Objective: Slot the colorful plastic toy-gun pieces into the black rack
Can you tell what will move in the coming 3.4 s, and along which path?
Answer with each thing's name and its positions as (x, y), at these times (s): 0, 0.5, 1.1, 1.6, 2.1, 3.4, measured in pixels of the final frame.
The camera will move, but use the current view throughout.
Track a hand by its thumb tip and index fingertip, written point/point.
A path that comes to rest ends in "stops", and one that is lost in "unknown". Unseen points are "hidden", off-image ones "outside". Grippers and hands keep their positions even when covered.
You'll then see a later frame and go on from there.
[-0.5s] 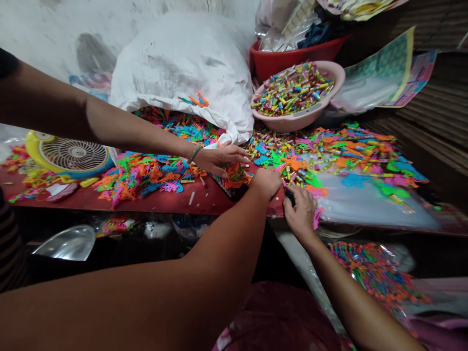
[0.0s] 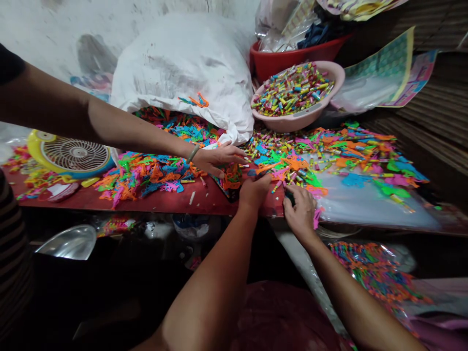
orange plastic toy gun: (265, 172) (251, 171) (252, 176) (254, 180) (235, 175) (232, 184)
left hand: (273, 188)/(268, 181) (263, 192)/(265, 185) (264, 192)/(266, 182) (263, 194)/(263, 185) (259, 193)/(258, 184) (245, 211)/(251, 206)
right hand: (288, 198)/(284, 187) (287, 199)/(284, 188) (287, 199)/(284, 188) (287, 198)/(283, 188) (287, 198)/(283, 189) (297, 196)/(295, 185)

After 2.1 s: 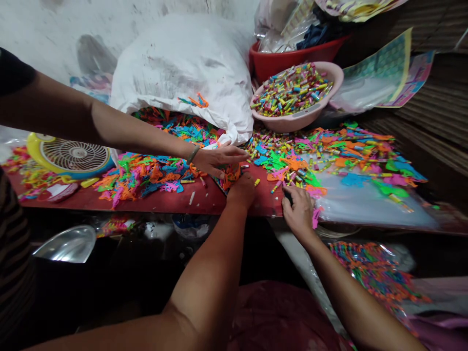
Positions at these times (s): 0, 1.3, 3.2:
green plastic toy gun: (276, 164) (276, 164) (260, 182)
small yellow plastic tube piece: hidden (296, 185) (311, 169)
left hand: (259, 193)/(257, 184) (244, 211)/(251, 206) (275, 205)/(274, 196)
right hand: (286, 198)/(282, 189) (297, 196)/(295, 185) (315, 183)/(318, 178)

